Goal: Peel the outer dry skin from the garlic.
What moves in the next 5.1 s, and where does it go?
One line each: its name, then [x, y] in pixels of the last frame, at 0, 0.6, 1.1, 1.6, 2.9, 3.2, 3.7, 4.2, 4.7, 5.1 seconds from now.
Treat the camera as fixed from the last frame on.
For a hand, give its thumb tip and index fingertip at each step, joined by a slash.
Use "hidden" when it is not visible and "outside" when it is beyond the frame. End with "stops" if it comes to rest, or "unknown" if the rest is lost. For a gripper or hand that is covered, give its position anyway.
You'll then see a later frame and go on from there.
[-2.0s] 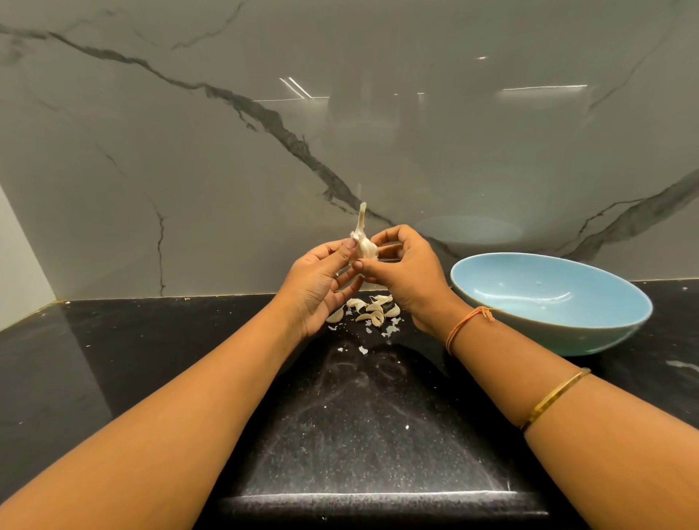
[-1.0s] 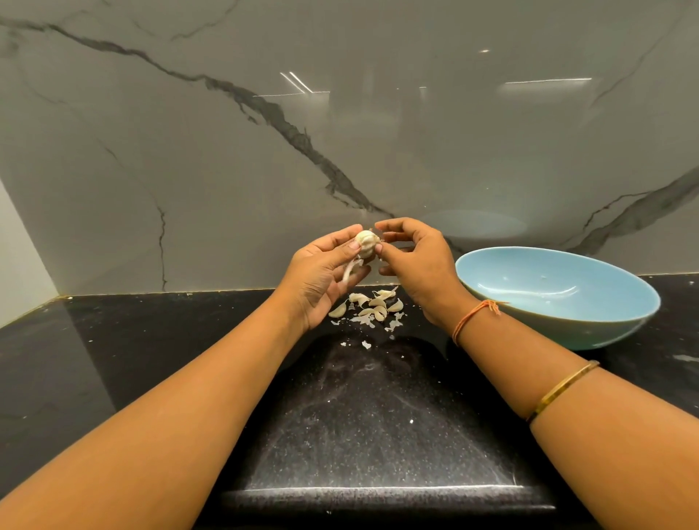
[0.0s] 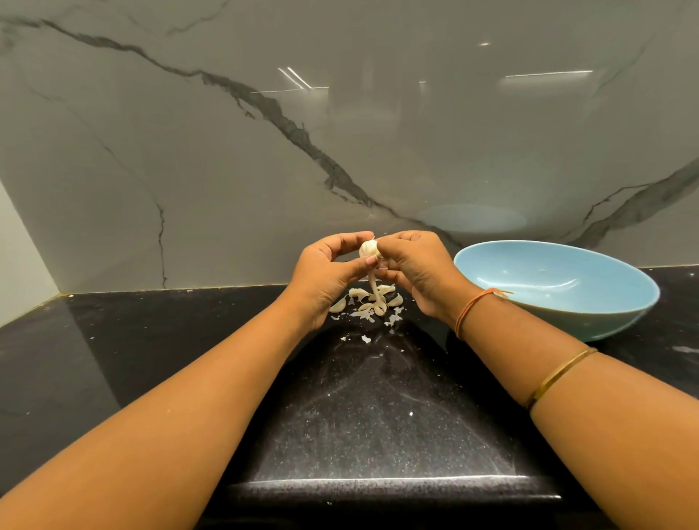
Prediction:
garlic bulb with stem: [370, 250] [369, 252] [371, 258] [369, 257] [365, 247] [370, 256] [372, 260] [369, 266] [372, 269] [360, 261]
left hand: [376, 261]/[374, 239] [364, 250]/[365, 241] [373, 260]/[373, 245] [364, 255]/[364, 245] [364, 249]/[366, 232] [372, 257]/[374, 240] [378, 263]/[380, 246] [378, 266]/[379, 253] [372, 260]/[370, 252] [357, 253]/[358, 247]
right hand: [376, 254]/[369, 254] [376, 256]/[374, 252] [369, 259]/[365, 258] [385, 260]/[384, 256] [369, 248]/[365, 252] [369, 252]/[365, 254] [373, 258]/[369, 256] [373, 266]/[369, 264] [388, 278]/[378, 271] [369, 265]/[363, 263]

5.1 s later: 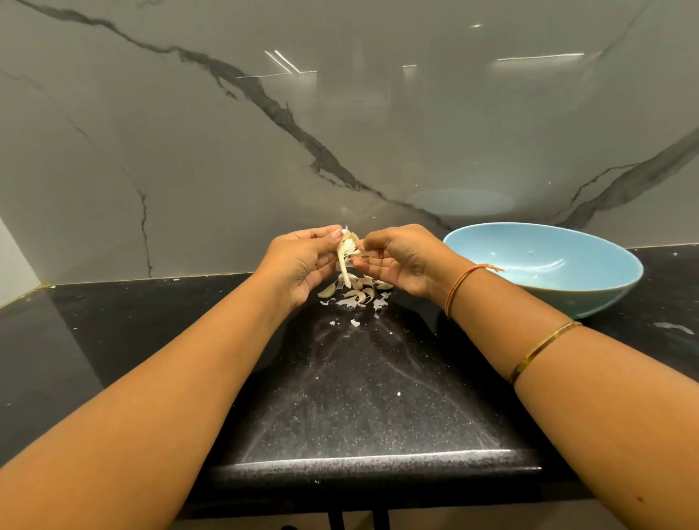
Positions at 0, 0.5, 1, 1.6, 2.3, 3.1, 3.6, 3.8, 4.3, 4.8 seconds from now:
garlic bulb with stem: [348, 245] [326, 239] [319, 232] [345, 233] [346, 228] [354, 221] [352, 217] [351, 218] [356, 223] [337, 221]
left hand: [345, 237]/[347, 231] [317, 230]/[321, 219] [312, 218]/[321, 227] [339, 215]/[346, 235] [339, 226]/[349, 223] [345, 233]/[350, 218] [355, 220]/[366, 211] [356, 223]/[365, 206] [353, 229]/[364, 218] [344, 230]/[339, 216]
right hand: [358, 249]/[351, 248] [365, 252]/[364, 250] [366, 245]/[355, 239] [342, 231]/[343, 226] [356, 225]/[348, 224] [358, 207]/[346, 225] [360, 202]/[353, 236] [363, 203]/[356, 235] [372, 206]/[356, 238] [365, 225]/[358, 229]

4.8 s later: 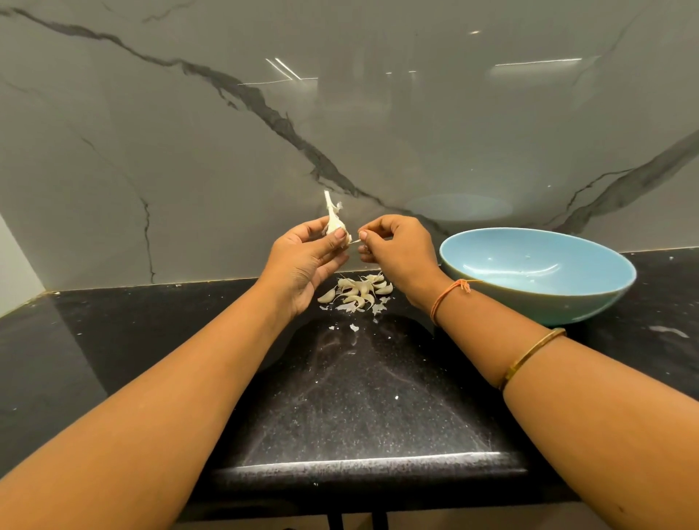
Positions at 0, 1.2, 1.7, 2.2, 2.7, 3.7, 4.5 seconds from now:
garlic bulb with stem: [336, 227] [343, 224] [348, 228] [316, 237] [311, 241] [343, 241] [340, 240]
left hand: [343, 236]/[338, 222] [344, 232]/[346, 213] [349, 235]/[350, 220] [320, 231]/[318, 224] [314, 244]/[317, 239] [349, 247]/[353, 236] [345, 247]/[350, 236]
right hand: [364, 231]/[357, 235] [346, 227]/[343, 223] [353, 234]/[354, 233] [376, 243]/[354, 244] [385, 258]/[354, 257] [342, 240]/[347, 251] [343, 233]/[344, 244]

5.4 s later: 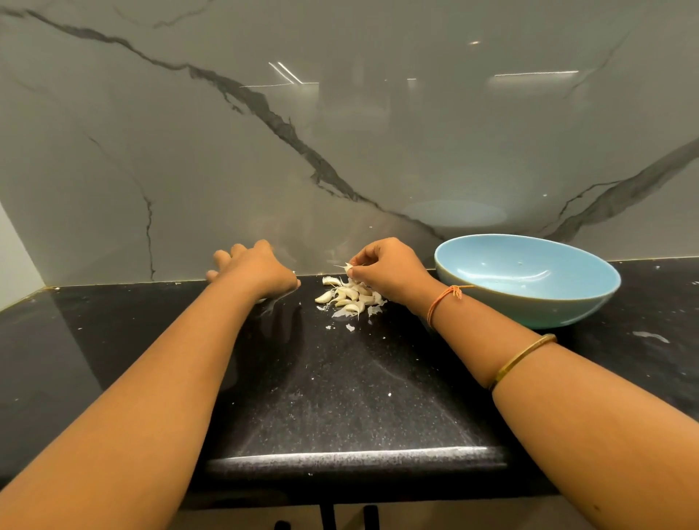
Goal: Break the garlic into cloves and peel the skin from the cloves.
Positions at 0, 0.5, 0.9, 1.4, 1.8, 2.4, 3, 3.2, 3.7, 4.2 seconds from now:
garlic bulb with stem: [280, 272] [251, 288] stops
small garlic clove: [349, 270] [345, 260] [342, 256] [345, 256] [347, 257] [349, 257] [344, 254] [346, 255] [345, 253] [341, 247]
left hand: [291, 279]/[269, 252] [348, 265]/[349, 245] [345, 266]/[344, 251] [346, 267]/[345, 257] [348, 268]/[345, 259] [349, 267]/[346, 257] [345, 265]/[342, 255] [348, 265]/[343, 257] [348, 264]/[344, 255] [346, 260]/[345, 247]
right hand: [351, 268]/[349, 271] [346, 250]/[349, 256] [358, 252]/[347, 259] [351, 261]/[350, 265] [350, 262]/[358, 267] [355, 262]/[359, 263] [349, 257]/[348, 259] [350, 260]/[355, 263] [348, 251]/[357, 261] [360, 249]/[355, 247]

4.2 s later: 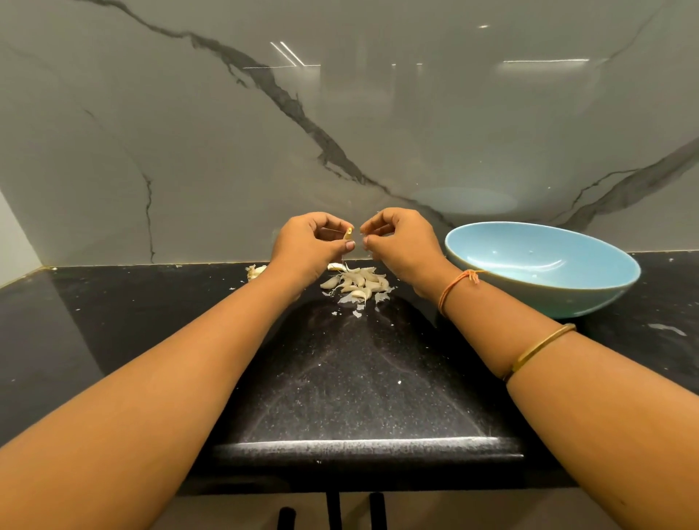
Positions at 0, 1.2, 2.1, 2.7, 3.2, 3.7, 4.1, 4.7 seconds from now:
small garlic clove: [348, 232] [350, 239] [352, 233] [352, 235] [357, 235] [337, 217] [345, 227] [350, 231]
left hand: [352, 245]/[352, 231] [356, 253]/[349, 241] [354, 244]/[356, 235] [353, 245]/[352, 234] [357, 245]/[360, 235] [341, 225]/[344, 219] [346, 237]/[348, 226] [352, 241]/[354, 227]
right hand: [367, 234]/[362, 232] [358, 240]/[353, 244] [367, 231]/[355, 236] [360, 237]/[357, 242] [362, 237]/[361, 242] [371, 236]/[371, 247] [364, 233]/[355, 231] [358, 232]/[357, 237]

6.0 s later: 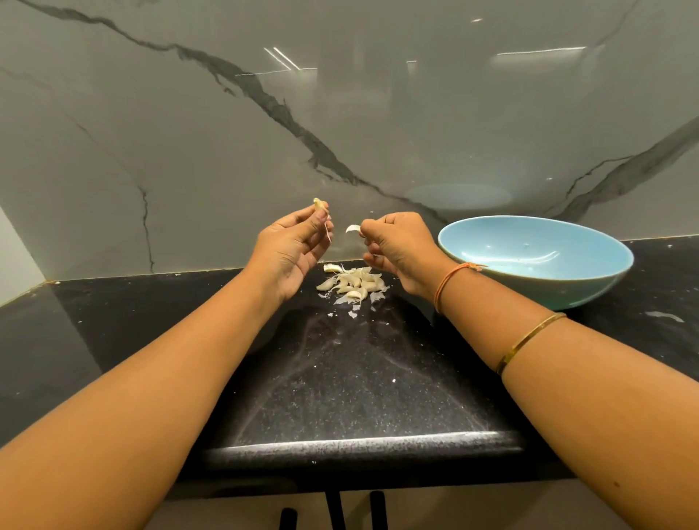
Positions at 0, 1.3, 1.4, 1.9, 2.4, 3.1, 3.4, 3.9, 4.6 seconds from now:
small garlic clove: [320, 205] [348, 230] [349, 230] [350, 234] [352, 238] [357, 242] [360, 239] [348, 233] [348, 234]
left hand: [325, 211]/[329, 206] [345, 235]/[354, 232] [345, 237]/[354, 233] [348, 241]/[352, 232] [348, 245]/[350, 235] [356, 247]/[338, 216] [358, 245]/[343, 228] [351, 235]/[338, 220] [348, 238]/[340, 228]
right hand: [361, 231]/[364, 243] [361, 227]/[360, 228] [361, 223]/[361, 232] [357, 222]/[365, 235] [354, 226]/[352, 229] [359, 227]/[362, 239] [368, 225]/[363, 237] [357, 238]/[353, 241] [356, 240]/[354, 235]

